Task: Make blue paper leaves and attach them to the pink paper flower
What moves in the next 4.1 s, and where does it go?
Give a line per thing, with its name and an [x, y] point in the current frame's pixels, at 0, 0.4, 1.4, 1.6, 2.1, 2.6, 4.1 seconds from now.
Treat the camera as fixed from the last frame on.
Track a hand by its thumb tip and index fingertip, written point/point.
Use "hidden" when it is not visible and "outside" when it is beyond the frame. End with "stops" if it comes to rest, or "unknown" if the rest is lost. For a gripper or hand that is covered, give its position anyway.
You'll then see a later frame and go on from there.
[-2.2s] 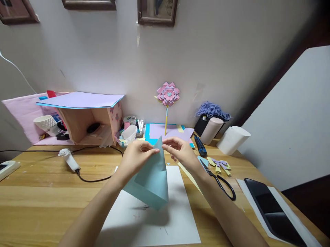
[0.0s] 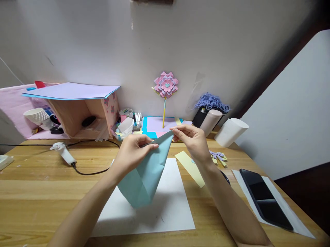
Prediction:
light blue paper sheet: [145, 173] [145, 173] [145, 187] [138, 172] [136, 163] [155, 160] [169, 134]
black scissors: [225, 177] [225, 177] [225, 177] [225, 177] [225, 177] [225, 177] [214, 163]
left hand: [158, 144]/[153, 150] [158, 145]/[151, 151] [157, 139]/[150, 146] [145, 130]/[140, 137] [128, 121]/[129, 125] [135, 136]/[133, 139] [159, 143]/[157, 147]
right hand: [174, 130]/[171, 130] [173, 129]/[167, 131] [150, 157]/[154, 163] [148, 160]/[159, 165] [152, 164]/[156, 169] [171, 151]/[172, 156] [210, 157]/[197, 168]

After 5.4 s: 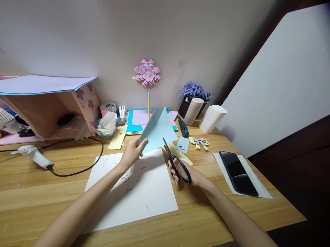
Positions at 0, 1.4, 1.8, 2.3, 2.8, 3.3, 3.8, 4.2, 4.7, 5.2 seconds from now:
light blue paper sheet: [158, 131] [159, 133] [161, 135] [159, 136] [153, 145] [154, 149] [154, 149] [154, 152] [155, 155] [155, 156]
left hand: [148, 140]/[146, 145] [150, 141]/[146, 147] [152, 143]/[147, 149] [152, 144]/[147, 150] [146, 139]/[144, 147] [149, 142]/[147, 150] [149, 142]/[147, 150] [151, 145]/[148, 153] [153, 145]/[148, 154] [154, 146]/[150, 154]
right hand: [174, 159]/[172, 168] [168, 159]/[169, 166] [171, 158]/[167, 166] [167, 159]/[169, 165] [165, 163]/[166, 169] [169, 161]/[165, 169] stops

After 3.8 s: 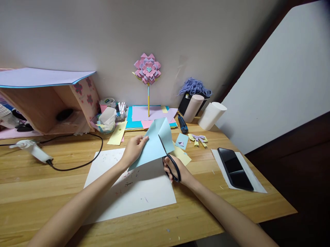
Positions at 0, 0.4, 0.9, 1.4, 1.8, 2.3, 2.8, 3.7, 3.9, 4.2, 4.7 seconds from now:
light blue paper sheet: [154, 145] [153, 148] [154, 151] [155, 152] [155, 153] [150, 159] [155, 160] [156, 162] [156, 162] [157, 163] [135, 158]
left hand: [149, 138]/[146, 146] [151, 140]/[148, 148] [153, 141]/[148, 150] [154, 142]/[149, 150] [156, 143]/[153, 151] [156, 134]/[154, 143] [161, 134]/[156, 143] [163, 135]/[157, 144] [165, 135]/[158, 144] [166, 136]/[159, 145] [145, 134]/[142, 140]
right hand: [165, 157]/[163, 164] [166, 157]/[165, 166] [167, 156]/[165, 165] [166, 156]/[165, 164] [167, 155]/[166, 164] [165, 158]/[165, 167] [170, 153]/[165, 172] [167, 154]/[160, 164] [169, 153]/[159, 161] [168, 153]/[162, 161] [170, 157]/[174, 156]

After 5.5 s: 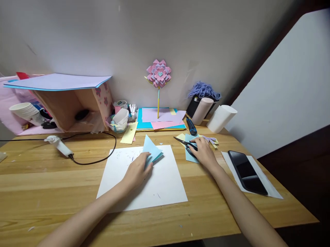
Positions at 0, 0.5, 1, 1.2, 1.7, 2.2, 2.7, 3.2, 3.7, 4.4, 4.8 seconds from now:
light blue paper sheet: [152, 151] [152, 154] [156, 150] [157, 150] [155, 149] [154, 149] [154, 150] [155, 150] [156, 151] [156, 148] [158, 146]
left hand: [151, 164]/[151, 155] [141, 154]/[141, 155] [149, 167]/[150, 165] [148, 168]/[148, 167] [145, 161]/[141, 165] [145, 160]/[137, 165] [139, 162]/[137, 162] [139, 162]/[138, 161] [138, 162]/[137, 162] [148, 155]/[148, 149] [164, 166]/[160, 152]
right hand: [190, 145]/[191, 143] [163, 166]/[159, 165] [163, 169]/[161, 170] [162, 165]/[162, 166] [160, 156]/[163, 156] [160, 155]/[164, 156] [160, 155]/[162, 154] [149, 170]/[141, 167] [170, 168]/[160, 165] [178, 161]/[170, 156] [173, 168]/[167, 166]

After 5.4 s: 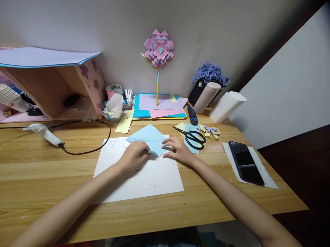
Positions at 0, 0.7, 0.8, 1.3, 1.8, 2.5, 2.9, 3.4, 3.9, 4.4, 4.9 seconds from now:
left hand: [150, 154]/[150, 154] [145, 148]/[140, 152] [144, 147]/[140, 152] [144, 147]/[141, 151] [145, 147]/[141, 150] [144, 147]/[141, 140] [143, 147]/[141, 143] [143, 147]/[140, 147] [143, 146]/[140, 149] [141, 147]/[140, 139] [141, 154]/[153, 150]
right hand: [164, 156]/[163, 149] [162, 145]/[166, 146] [162, 145]/[167, 145] [162, 144]/[167, 145] [164, 143]/[169, 144] [173, 141]/[173, 143] [169, 146]/[171, 146] [169, 146]/[172, 146] [168, 145]/[174, 148] [169, 146]/[177, 143] [170, 148]/[176, 144]

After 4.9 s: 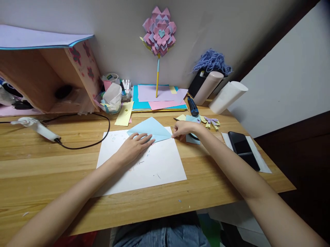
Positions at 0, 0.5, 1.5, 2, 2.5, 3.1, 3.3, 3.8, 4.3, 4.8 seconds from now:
light blue paper sheet: [152, 129] [151, 129] [149, 132] [148, 130] [149, 131] [154, 129] [155, 130] [152, 127] [162, 131] [161, 135]
left hand: [143, 146]/[155, 142] [142, 148]/[154, 141] [131, 159]/[140, 150] [130, 158]/[141, 150] [130, 159]/[140, 150] [157, 143]/[155, 131] [161, 146]/[157, 135] [161, 147]/[161, 135] [144, 139]/[146, 141] [148, 145]/[148, 136]
right hand: [172, 139]/[178, 135] [160, 153]/[153, 144] [173, 145]/[167, 140] [150, 150]/[146, 148] [176, 142]/[171, 142] [163, 129]/[163, 126] [158, 128]/[160, 127] [159, 129]/[159, 122] [170, 142]/[177, 128] [175, 144]/[171, 145]

